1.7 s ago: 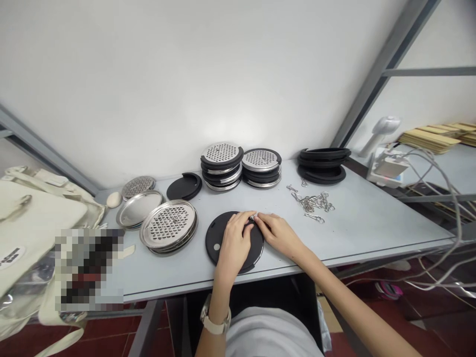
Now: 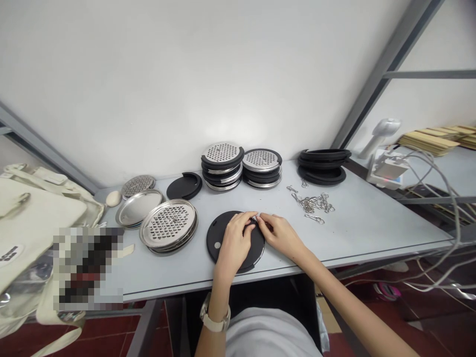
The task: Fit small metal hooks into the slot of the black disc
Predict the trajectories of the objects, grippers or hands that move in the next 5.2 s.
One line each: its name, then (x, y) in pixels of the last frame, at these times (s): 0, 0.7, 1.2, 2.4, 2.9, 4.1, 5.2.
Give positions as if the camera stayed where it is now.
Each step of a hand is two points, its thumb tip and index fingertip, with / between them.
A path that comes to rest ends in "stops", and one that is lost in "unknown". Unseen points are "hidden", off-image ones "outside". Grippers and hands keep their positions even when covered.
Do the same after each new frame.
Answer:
right hand: (259, 219)/(258, 228) (263, 214)/(267, 227) (259, 219)/(259, 230) (259, 221)/(264, 231) (259, 221)/(265, 235) (259, 222)/(264, 234) (260, 220)/(261, 232)

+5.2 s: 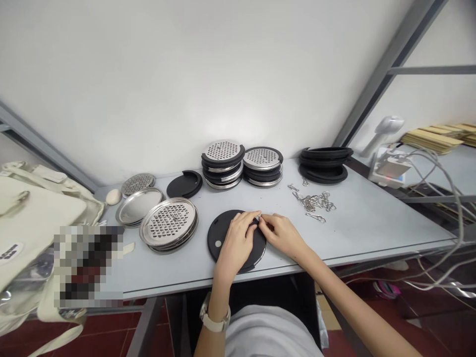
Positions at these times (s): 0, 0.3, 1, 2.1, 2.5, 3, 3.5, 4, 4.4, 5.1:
left hand: (253, 225)/(265, 213) (253, 225)/(265, 212) (254, 225)/(265, 212) (254, 225)/(264, 212) (253, 225)/(263, 213) (253, 225)/(264, 213) (251, 225)/(260, 209) (251, 224)/(256, 209) (251, 225)/(255, 210) (252, 225)/(261, 211)
right hand: (260, 219)/(261, 231) (260, 219)/(263, 230) (261, 220)/(259, 228) (260, 219)/(259, 228) (260, 219)/(259, 228) (261, 219)/(259, 227) (262, 217)/(265, 229) (265, 214)/(269, 225) (261, 218)/(263, 229) (260, 220)/(262, 232)

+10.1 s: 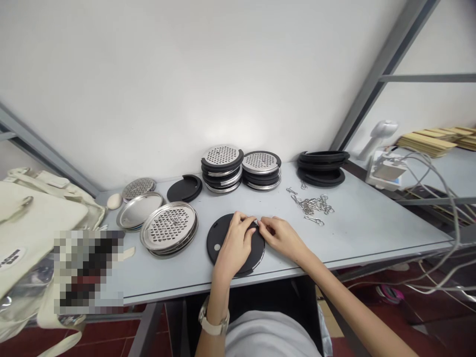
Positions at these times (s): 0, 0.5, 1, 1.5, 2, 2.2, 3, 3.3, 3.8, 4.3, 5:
right hand: (259, 223)/(270, 235) (263, 218)/(270, 231) (258, 221)/(260, 232) (259, 223)/(259, 233) (260, 225)/(263, 234) (260, 224)/(264, 234) stops

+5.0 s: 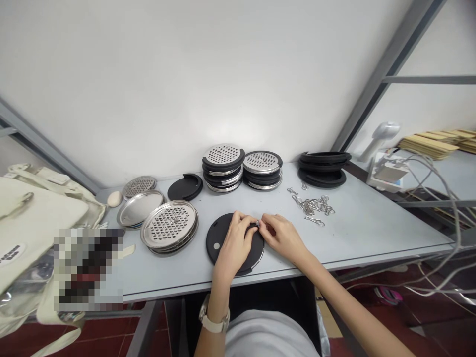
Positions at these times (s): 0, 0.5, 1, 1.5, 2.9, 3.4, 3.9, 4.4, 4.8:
small metal hook: (257, 222) (259, 212) (253, 217) (254, 220) (254, 221) (254, 221) (259, 216) (254, 220) (254, 220)
left hand: (253, 227)/(261, 224) (252, 227)/(257, 217) stops
right hand: (261, 223)/(268, 232) (266, 217)/(265, 224) (261, 221)/(259, 228) (259, 222)/(259, 229) (260, 222)/(262, 231) (260, 223)/(263, 231) (260, 225)/(258, 230) (259, 222)/(261, 231) (259, 223)/(261, 233)

